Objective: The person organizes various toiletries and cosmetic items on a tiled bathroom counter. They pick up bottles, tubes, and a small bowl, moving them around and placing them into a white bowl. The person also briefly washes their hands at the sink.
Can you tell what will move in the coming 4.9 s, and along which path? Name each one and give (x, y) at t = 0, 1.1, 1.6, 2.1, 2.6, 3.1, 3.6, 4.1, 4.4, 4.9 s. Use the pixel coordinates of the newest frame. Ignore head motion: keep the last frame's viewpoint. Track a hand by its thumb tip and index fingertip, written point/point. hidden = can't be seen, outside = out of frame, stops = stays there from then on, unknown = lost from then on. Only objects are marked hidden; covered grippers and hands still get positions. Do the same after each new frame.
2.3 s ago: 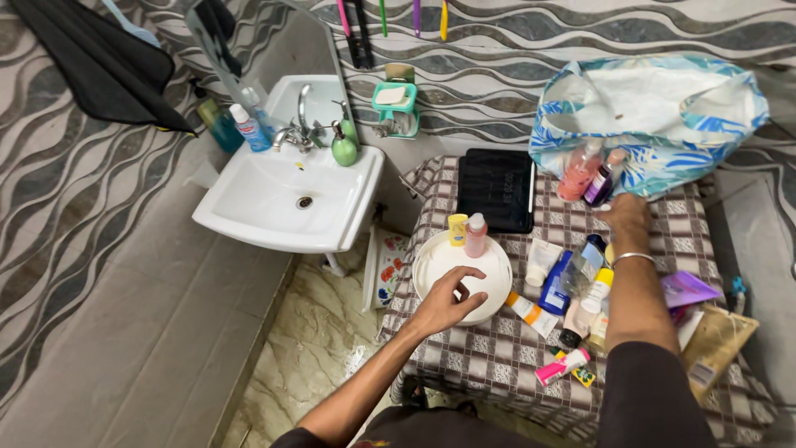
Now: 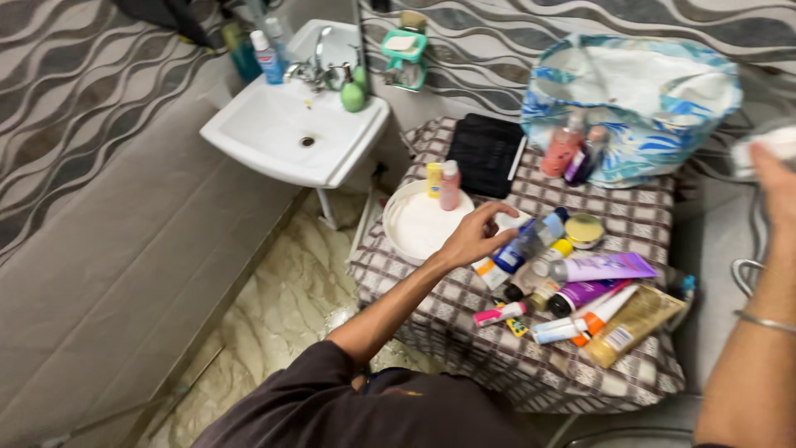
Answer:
small clear glass jar: (765, 149) (296, 149) (393, 153) (405, 161) (407, 155) (398, 158) (399, 162) (377, 157) (370, 154) (356, 158)
left hand: (516, 236)/(514, 215) (312, 172)/(295, 134) (394, 175)/(393, 135) (404, 182)/(410, 142) (406, 176)/(414, 138) (398, 178)/(405, 139) (397, 182)/(404, 143) (378, 178)/(380, 139) (372, 175)/(373, 136) (358, 180)/(355, 140)
right hand: (694, 145)/(750, 127) (291, 162)/(302, 127) (481, 147)/(498, 136) (569, 204)/(578, 193) (574, 227)/(573, 217) (576, 239)/(590, 231) (585, 230)/(595, 207) (560, 219)/(572, 210) (550, 222)/(559, 213) (547, 194)/(561, 188)

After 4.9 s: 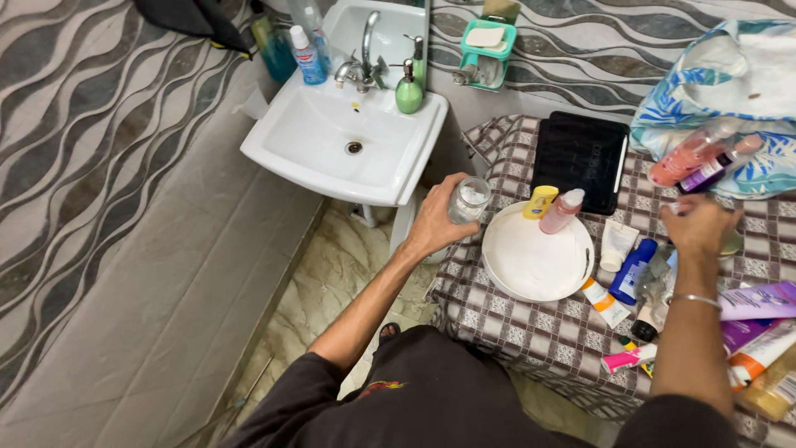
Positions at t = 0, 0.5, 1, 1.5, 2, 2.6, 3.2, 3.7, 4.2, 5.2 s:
small clear glass jar: (469, 200) (455, 188) (412, 181) (408, 194) (457, 261) outside (587, 337) (582, 321) (650, 287) (734, 189)
small white cotton piece: hidden (630, 179) (436, 163) hidden hidden hidden hidden hidden hidden hidden
left hand: (474, 227)/(466, 178) (459, 217)/(448, 166) (409, 210)/(410, 158) (402, 225)/(409, 168) (453, 290)/(479, 237) outside/(636, 427) (511, 351)/(504, 297) (505, 316)/(500, 273) (494, 283)/(489, 247) (567, 246)/(551, 221)
right hand: (660, 210)/(677, 203) (655, 179)/(650, 174) (437, 170)/(456, 157) (399, 190)/(411, 176) (445, 267)/(460, 259) outside (564, 332)/(598, 329) (560, 311)/(599, 328) (628, 270)/(668, 293) (709, 187)/(771, 190)

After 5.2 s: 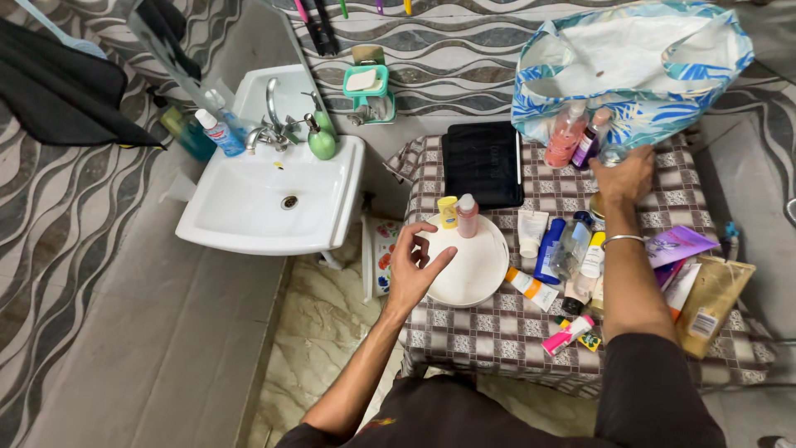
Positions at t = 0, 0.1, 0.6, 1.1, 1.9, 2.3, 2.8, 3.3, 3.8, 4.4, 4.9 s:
small clear glass jar: (612, 156) (609, 157) (603, 165) (601, 172) stops
jar with gold lid: (597, 205) (597, 205) (597, 205) (602, 200) (455, 264) (438, 262) (458, 253) (441, 240) (438, 233) (431, 238) (426, 252)
left hand: (452, 252)/(434, 233) (456, 250)/(437, 230) (453, 248)/(437, 231) (461, 252)/(448, 236) (462, 291)/(456, 244) (438, 286)/(429, 243) (421, 265)/(413, 224) (411, 260)/(413, 223) (406, 259)/(412, 225) (410, 251)/(415, 232) (472, 276)/(476, 260)
right hand: (591, 160)/(639, 149) (589, 161)/(637, 150) (581, 174)/(638, 149) (583, 210)/(620, 196) (446, 274)/(469, 253) (414, 278)/(445, 248) (432, 263)/(463, 244) (415, 250)/(445, 233) (411, 244)/(443, 228) (594, 225)/(617, 218) (587, 253)/(605, 223)

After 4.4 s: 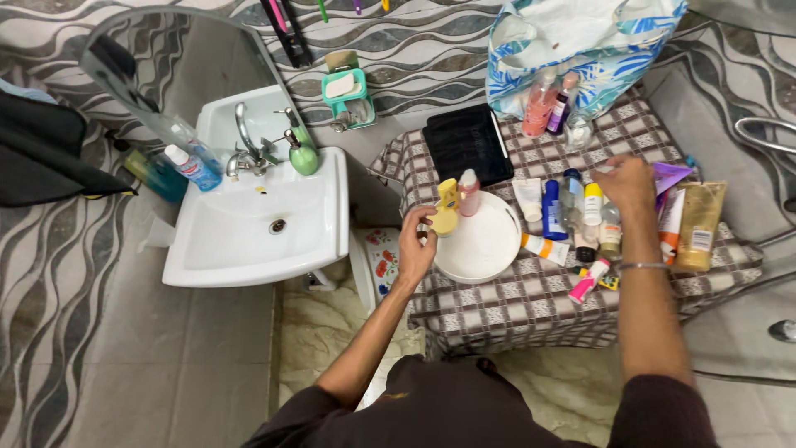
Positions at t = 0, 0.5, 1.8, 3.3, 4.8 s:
jar with gold lid: (443, 221) (438, 238) stops
white roll-on bottle: (592, 210) (592, 210) (593, 212) (614, 189) (504, 229)
yellow bottle cap: (592, 190) (592, 190) (591, 192) (621, 168) (515, 214)
left hand: (433, 234)/(435, 214) (499, 242)/(500, 227) (524, 261)/(512, 246) (536, 259)/(527, 247) (513, 234)/(500, 206)
right hand: (589, 175)/(607, 166) (586, 205)/(593, 176) (587, 205)/(592, 194) (609, 192)/(606, 167) (519, 227)/(509, 197)

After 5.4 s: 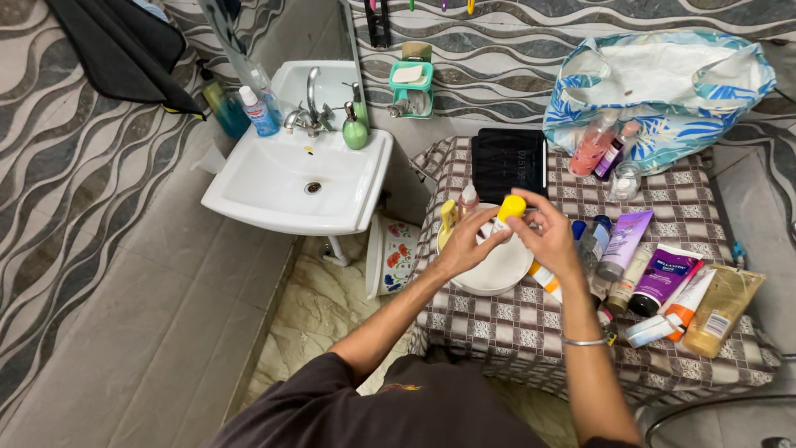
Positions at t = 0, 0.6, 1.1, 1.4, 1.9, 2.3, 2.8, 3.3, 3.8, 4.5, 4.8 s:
white roll-on bottle: (496, 227) (504, 215) (507, 228) (504, 235) (505, 245) (504, 243) (526, 259) (544, 255) (530, 252) (486, 245) (458, 221)
yellow bottle cap: (512, 208) (531, 203) (522, 215) (523, 223) (520, 238) (510, 236) (538, 252) (553, 254) (556, 239) (509, 221) (533, 195)
left hand: (506, 234)/(503, 207) (511, 223)/(515, 198) (525, 238)/(524, 225) (522, 248)/(521, 248) (516, 262)/(515, 259) (522, 254)/(517, 246) (540, 275)/(536, 273) (553, 261)/(547, 246) (539, 273)/(542, 267) (497, 266)/(493, 257) (483, 240)/(471, 231)
right hand: (510, 220)/(514, 193) (515, 196)/(529, 193) (515, 195)/(525, 204) (510, 213)/(519, 216) (506, 229)/(516, 228) (505, 217)/(522, 230) (537, 212)/(533, 237) (552, 206)/(558, 229) (538, 248)/(533, 205) (528, 227)/(528, 230) (530, 211)/(551, 206)

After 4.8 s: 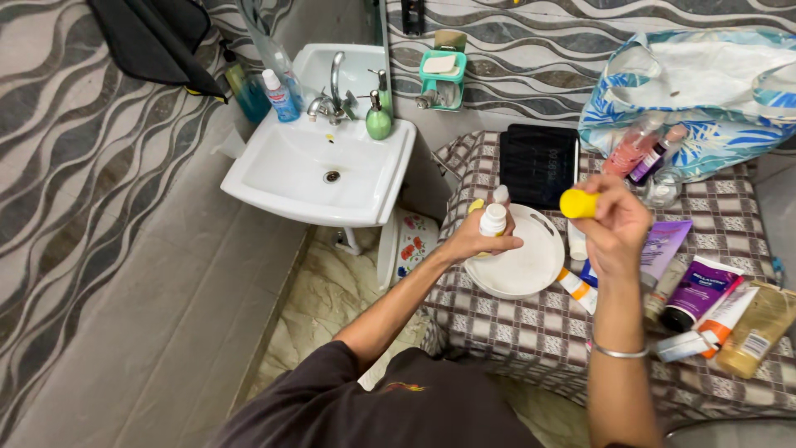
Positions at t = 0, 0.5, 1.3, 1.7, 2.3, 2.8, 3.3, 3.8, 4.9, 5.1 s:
white roll-on bottle: (493, 224) (478, 204) (481, 206) (493, 208) (527, 238) (591, 274) (591, 271) (668, 433) (575, 282) (580, 288)
yellow bottle cap: (578, 203) (588, 229) (580, 256) (586, 258) (575, 270) (652, 311) (649, 309) (666, 300) (625, 286) (627, 291)
left hand: (517, 245)/(505, 235) (484, 221)/(493, 200) (485, 223)/(495, 186) (494, 230)/(499, 193) (532, 257)/(527, 229) (602, 291)/(592, 263) (601, 288)/(590, 260) (645, 442)/(655, 384) (576, 299)/(586, 265) (588, 307)/(599, 272)
right hand: (573, 219)/(599, 216) (573, 249)/(603, 234) (567, 274)/(595, 262) (581, 278)/(605, 264) (560, 279)/(567, 250) (633, 322)/(643, 277) (632, 319)/(643, 274) (649, 316)/(682, 264) (617, 300)/(634, 256) (618, 304)/(631, 261)

